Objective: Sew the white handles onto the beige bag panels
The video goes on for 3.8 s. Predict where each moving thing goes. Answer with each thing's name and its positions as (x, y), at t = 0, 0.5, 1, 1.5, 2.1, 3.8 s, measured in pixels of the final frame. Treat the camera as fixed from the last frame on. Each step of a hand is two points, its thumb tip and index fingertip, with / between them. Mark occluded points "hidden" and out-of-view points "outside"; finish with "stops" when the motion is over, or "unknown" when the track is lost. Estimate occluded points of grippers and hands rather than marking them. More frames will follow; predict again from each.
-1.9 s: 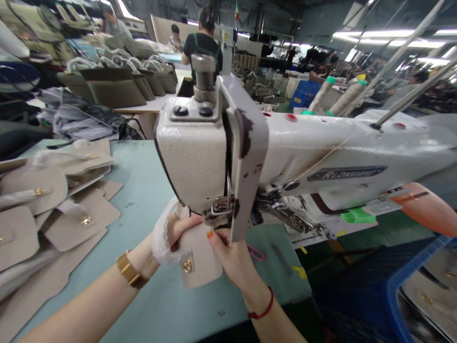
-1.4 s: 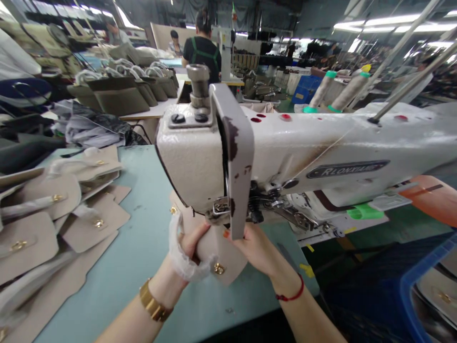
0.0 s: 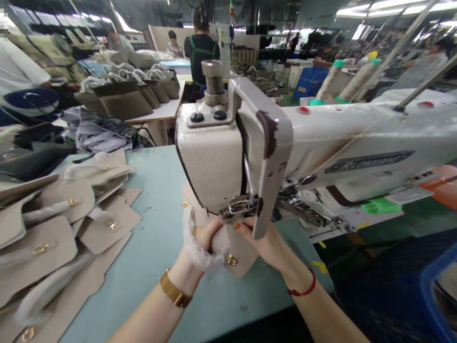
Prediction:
beige bag panel with white handle: (218, 238) (216, 238) (211, 237) (208, 240) (205, 235) (194, 232)
right hand: (237, 224)/(236, 236) (231, 229)/(228, 238) (228, 238)/(228, 254) (231, 246)/(230, 267) (231, 244)/(226, 261) (241, 261)/(235, 270)

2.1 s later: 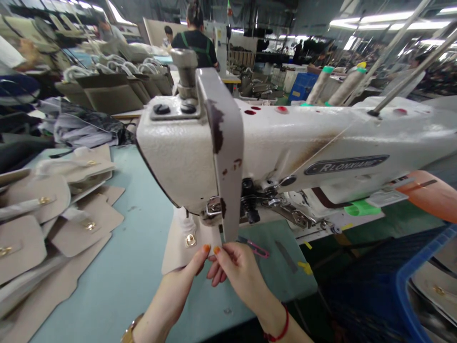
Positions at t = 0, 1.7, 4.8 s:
beige bag panel with white handle: (189, 236) (178, 233) (170, 230)
left hand: (207, 243)/(205, 241) (210, 235)/(213, 234) unknown
right hand: (215, 246)/(210, 263) (226, 262)/(221, 272) (210, 220)/(204, 241)

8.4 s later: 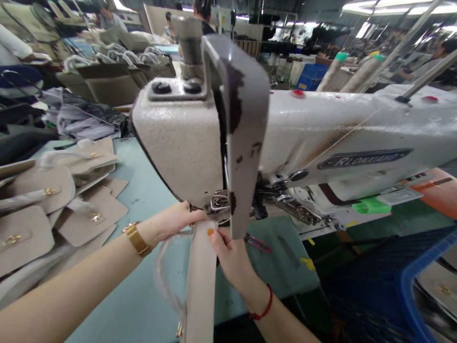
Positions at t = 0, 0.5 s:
beige bag panel with white handle: (200, 281) (220, 281)
left hand: (206, 213)/(201, 206) (215, 219)/(213, 214)
right hand: (211, 232)/(220, 250) (218, 232)/(232, 244)

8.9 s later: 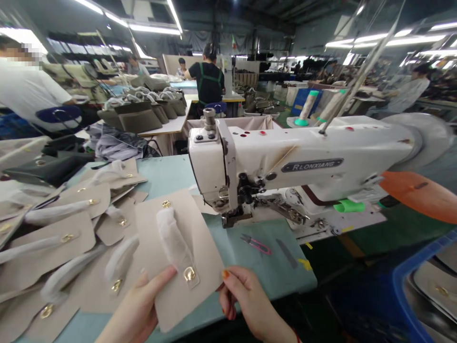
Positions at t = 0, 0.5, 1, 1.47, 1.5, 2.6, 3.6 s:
beige bag panel with white handle: (179, 252) (194, 214) (196, 214) (193, 208) (193, 208) (191, 207) (167, 234)
right hand: (223, 267)/(222, 293) (223, 219)/(214, 237) (224, 218)/(215, 235) (219, 221)/(215, 239) (219, 221)/(215, 240) (218, 216)/(205, 238) (219, 219)/(223, 243)

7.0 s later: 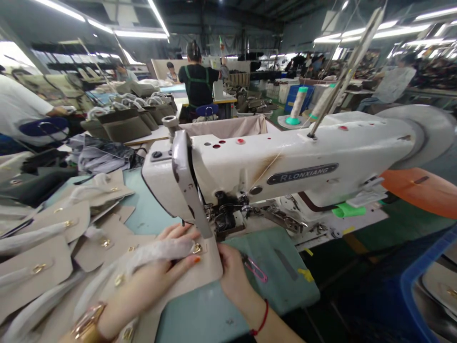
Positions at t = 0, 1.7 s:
right hand: (208, 252)/(201, 258) (212, 245)/(214, 262)

